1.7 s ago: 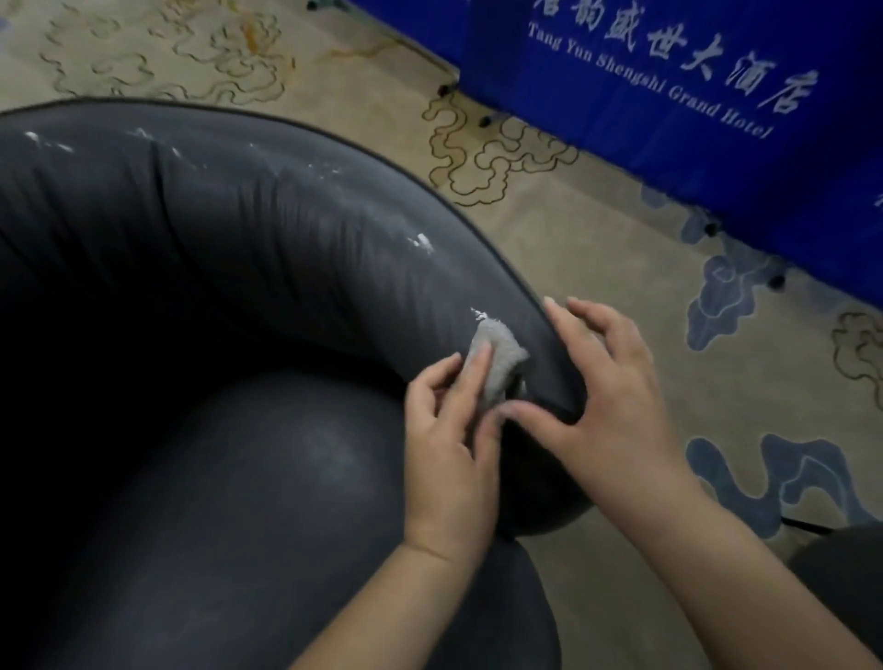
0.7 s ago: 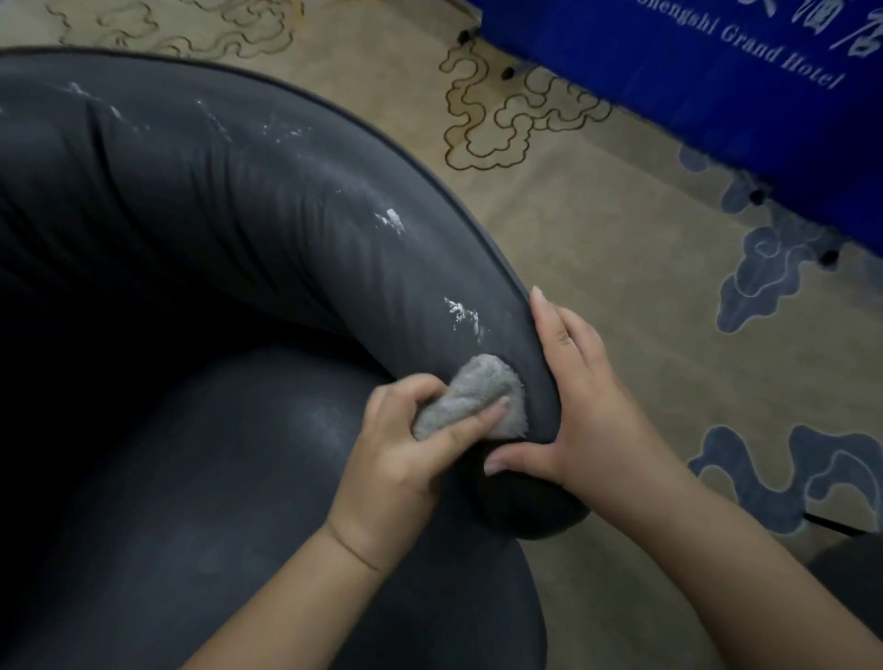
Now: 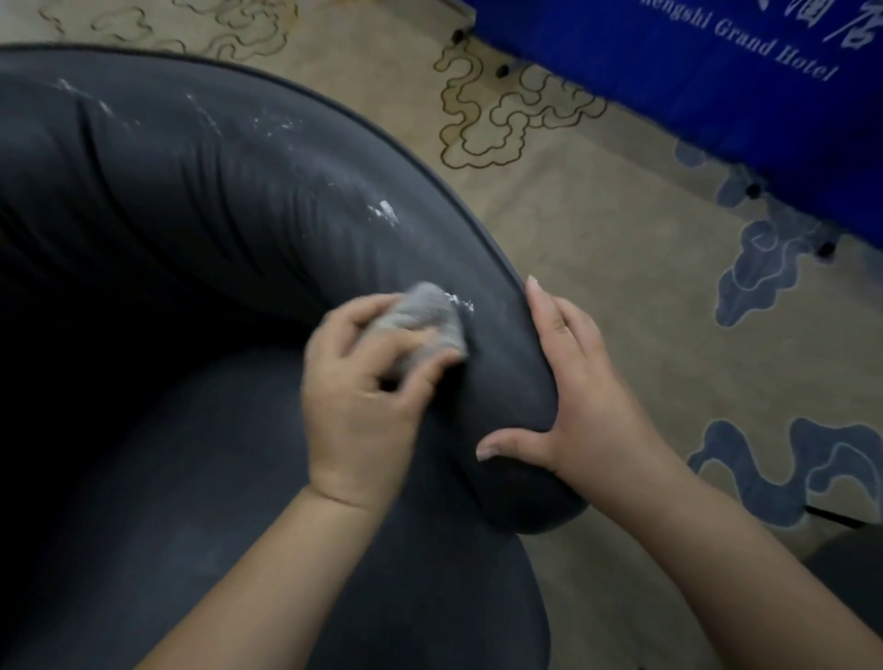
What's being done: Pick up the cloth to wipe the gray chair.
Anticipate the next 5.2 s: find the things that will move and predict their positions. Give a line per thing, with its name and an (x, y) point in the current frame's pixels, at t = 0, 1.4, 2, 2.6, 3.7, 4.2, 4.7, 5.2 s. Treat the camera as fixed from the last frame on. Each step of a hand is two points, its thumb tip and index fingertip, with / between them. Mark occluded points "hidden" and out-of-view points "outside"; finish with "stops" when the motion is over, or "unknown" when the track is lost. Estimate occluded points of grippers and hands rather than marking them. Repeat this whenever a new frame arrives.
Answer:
small gray cloth: (425, 326) (311, 176) (198, 114) (287, 106) (126, 89) (53, 92) (77, 82) (86, 142)
left hand: (447, 339)/(434, 337) (321, 189)/(305, 155) (209, 119)/(187, 87) (287, 114)/(287, 81) (134, 117)/(122, 76) (45, 116)/(25, 70) (75, 102)/(73, 74) (88, 156)/(78, 120)
right hand: (467, 460)/(529, 277) (361, 283)/(436, 156) (264, 207)/(345, 87) (264, 193)/(342, 89) (151, 175)/(209, 37) (137, 161)/(211, 50) (141, 160)/(215, 53) (143, 163)/(207, 43)

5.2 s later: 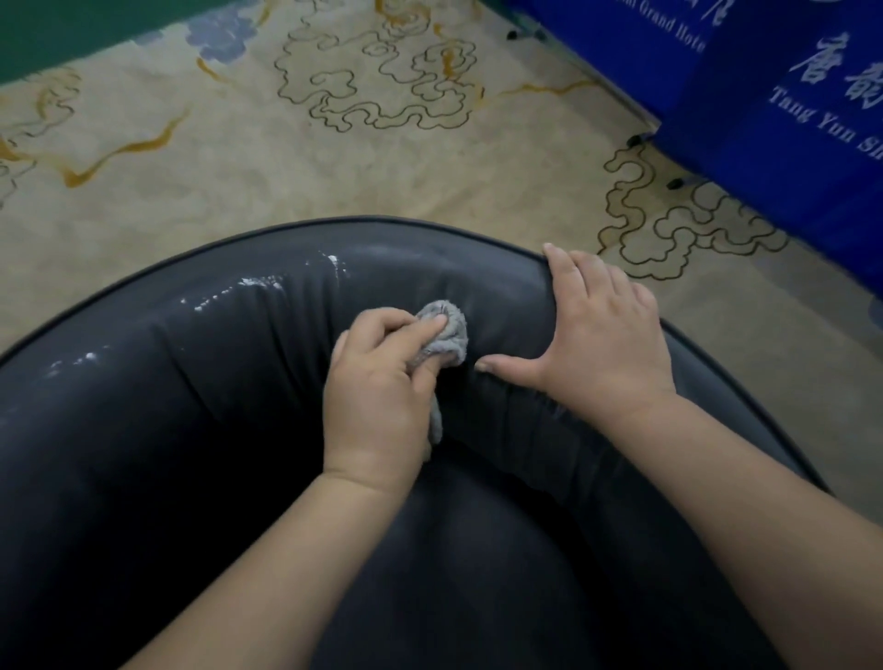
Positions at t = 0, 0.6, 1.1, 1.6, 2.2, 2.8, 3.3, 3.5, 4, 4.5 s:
small gray cloth: (441, 336) (329, 274) (340, 307) (264, 327) (356, 246) (302, 255) (139, 316) (172, 295) (189, 299) (146, 308)
left hand: (439, 349)/(442, 314) (328, 290)/(324, 257) (328, 339)/(336, 306) (242, 349)/(249, 318) (338, 252)/(349, 225) (279, 263)/(293, 236) (112, 334)/(123, 298) (193, 313)/(173, 289) (217, 316)/(200, 314) (166, 346)/(158, 320)
right hand: (479, 359)/(556, 243) (356, 348)/(402, 204) (353, 337)/(395, 204) (347, 338)/(396, 203) (351, 337)/(395, 205) (349, 338)/(389, 202) (253, 362)/(266, 217) (237, 367)/(249, 223) (232, 362)/(251, 221) (184, 390)/(204, 241)

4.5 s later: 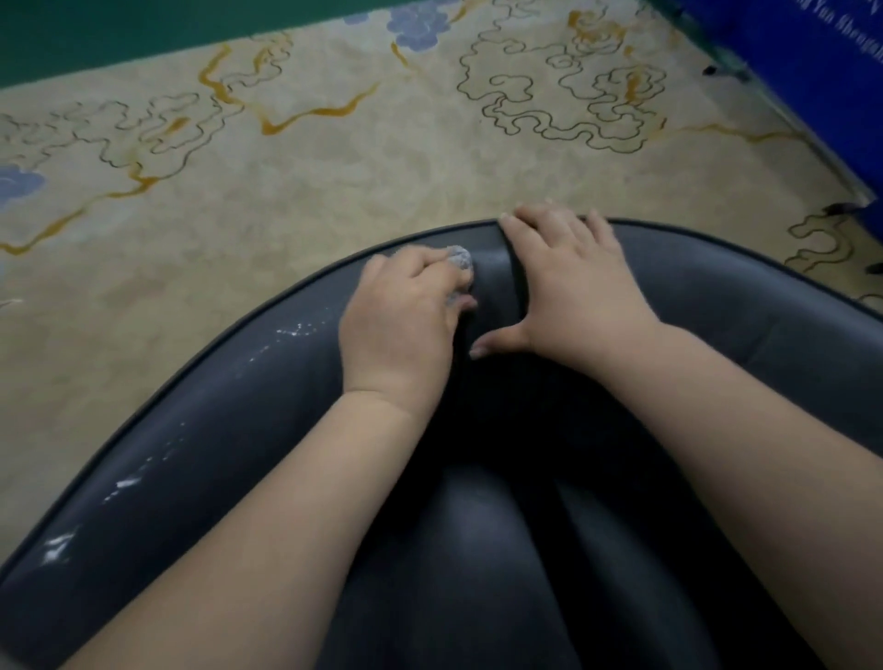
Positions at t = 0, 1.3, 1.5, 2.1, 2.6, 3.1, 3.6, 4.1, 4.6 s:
small gray cloth: (458, 265) (332, 334) (274, 376) (167, 461) (104, 519) (41, 596) (45, 666) outside outside
left hand: (463, 305)/(461, 279) (330, 355)/(335, 336) (268, 399)/(276, 377) (163, 481)/(170, 456) (100, 552)/(105, 520) (27, 627)/(41, 576) outside/(47, 660) outside/(162, 656) outside
right hand: (469, 352)/(509, 215) (400, 363)/(433, 224) (401, 368)/(434, 224) (279, 447)/(254, 298) (246, 487)/(252, 314) (188, 549)/(157, 389) (192, 545)/(162, 389) (287, 572)/(238, 486) outside

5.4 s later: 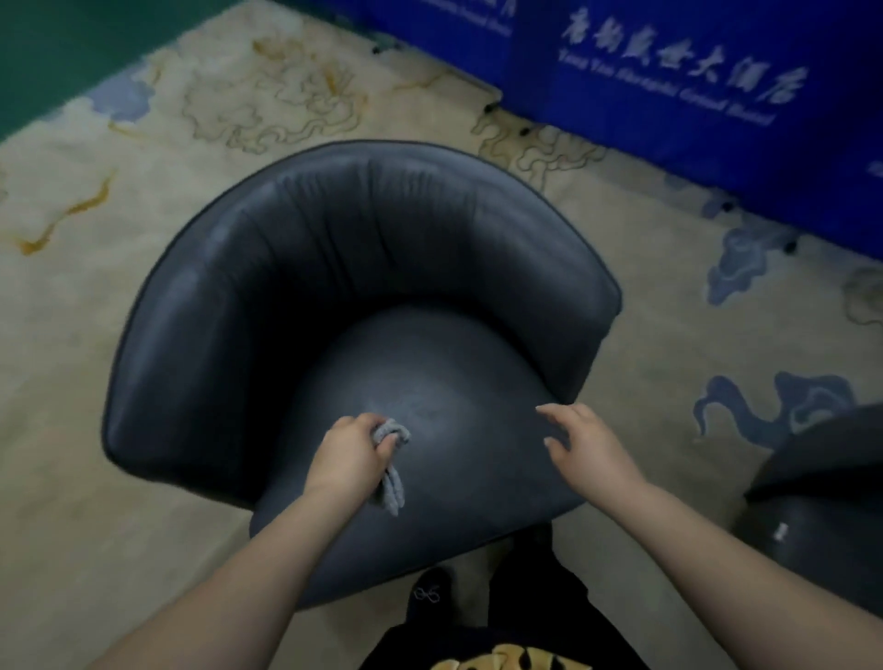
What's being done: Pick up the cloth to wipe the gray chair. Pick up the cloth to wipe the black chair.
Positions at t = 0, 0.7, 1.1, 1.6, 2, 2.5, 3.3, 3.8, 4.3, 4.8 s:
small gray cloth: (390, 449) (611, 464) (813, 529) outside outside outside outside outside outside outside
left hand: (393, 433)/(390, 422) (632, 466)/(621, 439) (848, 507)/(816, 489) outside outside outside outside outside stops
right hand: (548, 439)/(537, 408) (799, 634)/(801, 583) outside outside outside outside outside outside outside outside

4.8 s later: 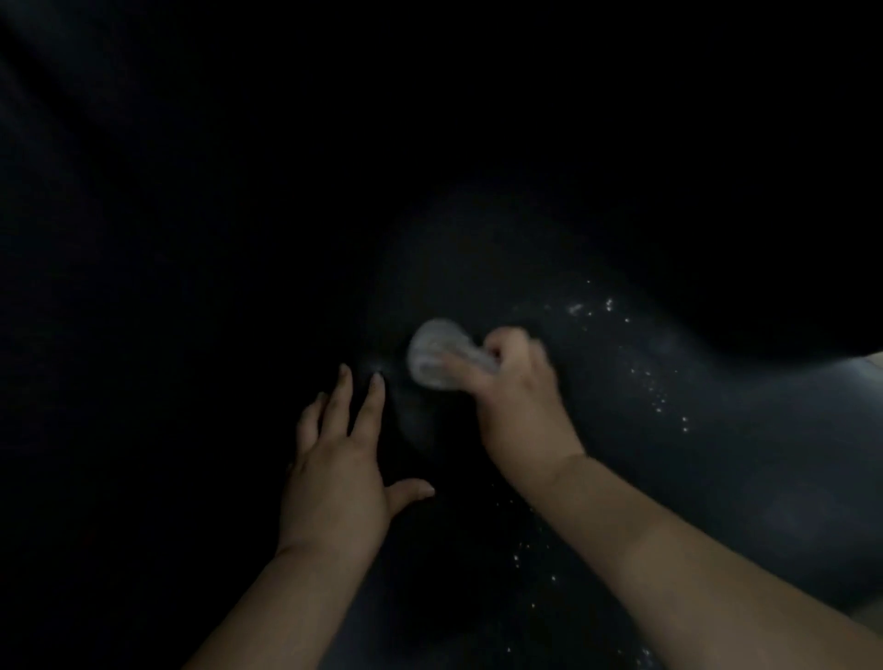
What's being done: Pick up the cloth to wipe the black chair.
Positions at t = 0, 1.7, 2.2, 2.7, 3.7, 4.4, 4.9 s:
small gray cloth: (443, 354) (499, 309) (669, 286) (657, 333) (626, 430) (458, 520) (604, 529)
left hand: (435, 479)/(377, 366) (442, 475)/(383, 359) (515, 436)/(476, 317) (514, 438)/(479, 320) (444, 469)/(435, 395) (425, 584)/(419, 480) (475, 634)/(471, 515)
right hand: (476, 387)/(435, 350) (488, 332)/(492, 316) (642, 285)/(663, 287) (642, 350)/(644, 328) (616, 452)/(621, 427) (441, 558)/(442, 520) (591, 550)/(602, 518)

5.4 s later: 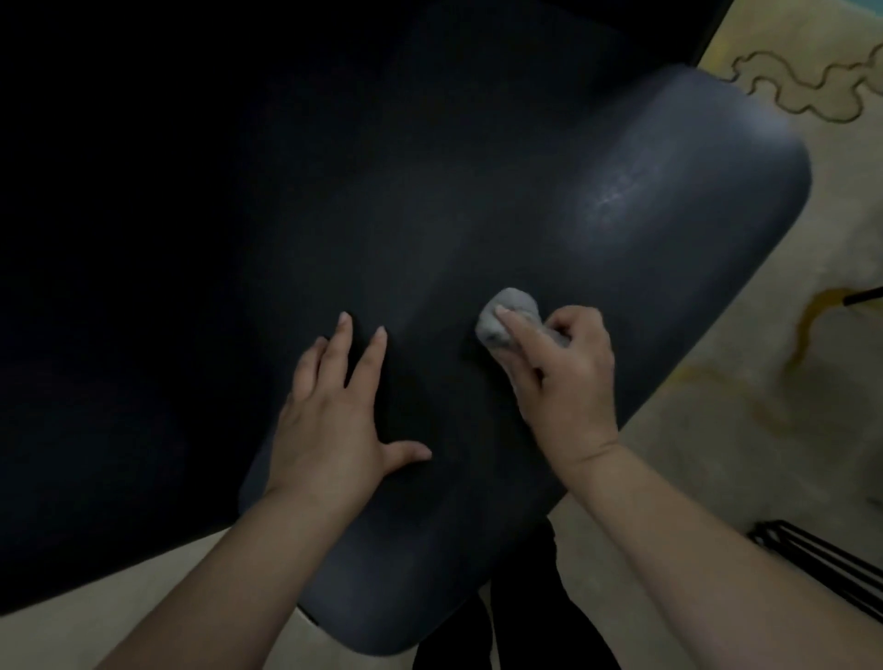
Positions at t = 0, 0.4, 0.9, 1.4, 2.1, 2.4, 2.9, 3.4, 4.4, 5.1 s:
small gray cloth: (510, 319) (566, 323) (608, 323) (561, 240) (614, 56) (588, 26) outside outside (176, 139) (338, 144)
left hand: (433, 447)/(380, 320) (455, 465)/(406, 328) (521, 394)/(482, 275) (520, 318)/(471, 217) (425, 242)/(366, 183) (407, 237)/(338, 182) (389, 216)/(328, 179) (393, 233)/(327, 171) (343, 269)/(273, 219) (302, 308)/(256, 252)
right hand: (498, 343)/(500, 310) (560, 342)/(563, 308) (581, 349)/(605, 302) (559, 270)/(550, 236) (607, 73)/(603, 52) (580, 33)/(598, 12) (495, 3)/outside outside (194, 139)/(185, 137) (341, 150)/(348, 132)

